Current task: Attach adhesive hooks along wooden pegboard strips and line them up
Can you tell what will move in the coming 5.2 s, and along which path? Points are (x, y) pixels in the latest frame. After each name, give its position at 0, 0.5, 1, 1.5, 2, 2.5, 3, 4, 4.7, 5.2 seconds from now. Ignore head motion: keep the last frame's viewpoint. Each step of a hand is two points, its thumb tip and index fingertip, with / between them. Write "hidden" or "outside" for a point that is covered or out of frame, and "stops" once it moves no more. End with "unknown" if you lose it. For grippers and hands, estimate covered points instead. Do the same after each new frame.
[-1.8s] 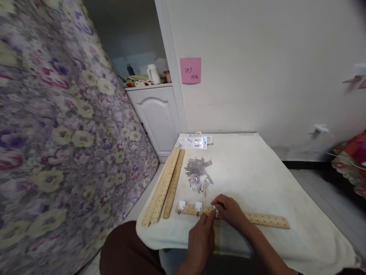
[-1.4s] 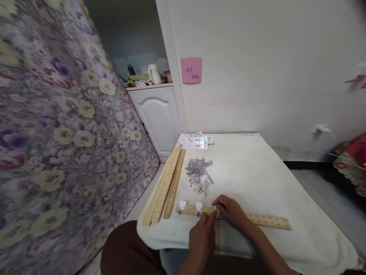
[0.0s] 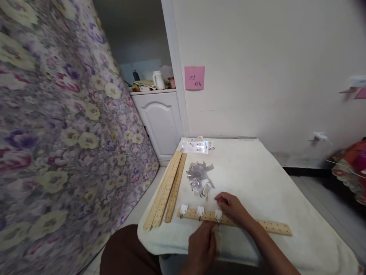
white adhesive hook: hidden (209, 195) (229, 196) (239, 194) (241, 207) (242, 215) stops
left hand: (211, 234)/(217, 227) (211, 236)/(216, 239) (213, 235)/(218, 238) (213, 234)/(219, 237) (224, 237)/(228, 238) (242, 257)/(247, 260) (236, 246)/(240, 231) (235, 241)/(238, 219) stops
right hand: (220, 203)/(215, 201) (213, 199)/(209, 198) (233, 197)/(229, 193) (243, 196)/(238, 193) (244, 204)/(242, 205) (243, 209)/(239, 210) stops

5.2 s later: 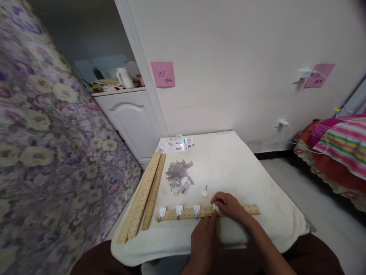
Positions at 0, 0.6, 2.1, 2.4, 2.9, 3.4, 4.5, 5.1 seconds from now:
white adhesive hook: (205, 192) (205, 192) (205, 192) (205, 192) (219, 186) (232, 216) (236, 206) (234, 205)
left hand: (211, 234)/(215, 212) (211, 234)/(216, 214) (210, 232)/(215, 218) (210, 233)/(216, 222) (211, 233)/(216, 224) (232, 228)/(235, 224) (243, 239)/(247, 240) (235, 239)/(242, 228)
right hand: (217, 202)/(213, 204) (219, 209)/(213, 205) (218, 197)/(214, 196) (212, 190)/(205, 186) (223, 192)/(222, 194) (236, 227)/(238, 223) (239, 202)/(239, 203) (237, 201)/(235, 202)

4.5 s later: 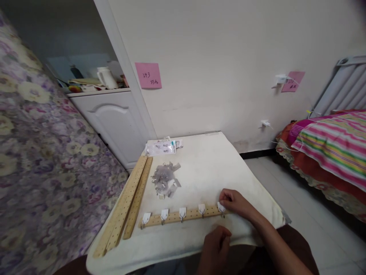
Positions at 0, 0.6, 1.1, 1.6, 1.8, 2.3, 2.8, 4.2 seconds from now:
left hand: (226, 239)/(230, 240) (220, 240)/(226, 228) (221, 240)/(219, 216) (221, 231)/(219, 208) stops

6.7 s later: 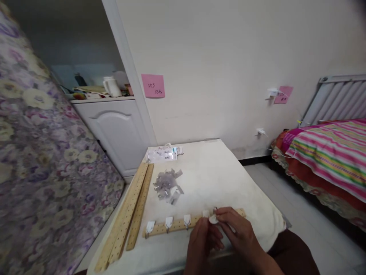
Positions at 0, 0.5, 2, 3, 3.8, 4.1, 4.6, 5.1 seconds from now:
white adhesive hook: (213, 218) (223, 225) (244, 208) (241, 207) stops
left hand: (209, 220)/(216, 228) (223, 226)/(223, 227) (248, 253)/(254, 247) (241, 240)/(242, 222) (242, 231)/(240, 210) stops
right hand: (223, 223)/(216, 223) (234, 230)/(223, 226) (244, 203)/(245, 206) (240, 202)/(240, 204) (240, 202)/(239, 205) (239, 202)/(239, 204) (241, 201)/(239, 204) (244, 207)/(241, 204)

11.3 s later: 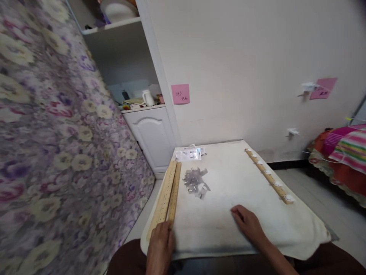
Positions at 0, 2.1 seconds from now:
bare perforated wooden strip: (174, 193) (211, 217)
left hand: (172, 231)/(173, 223) (231, 255)/(229, 249)
right hand: (235, 213)/(233, 214) (249, 237)/(231, 223)

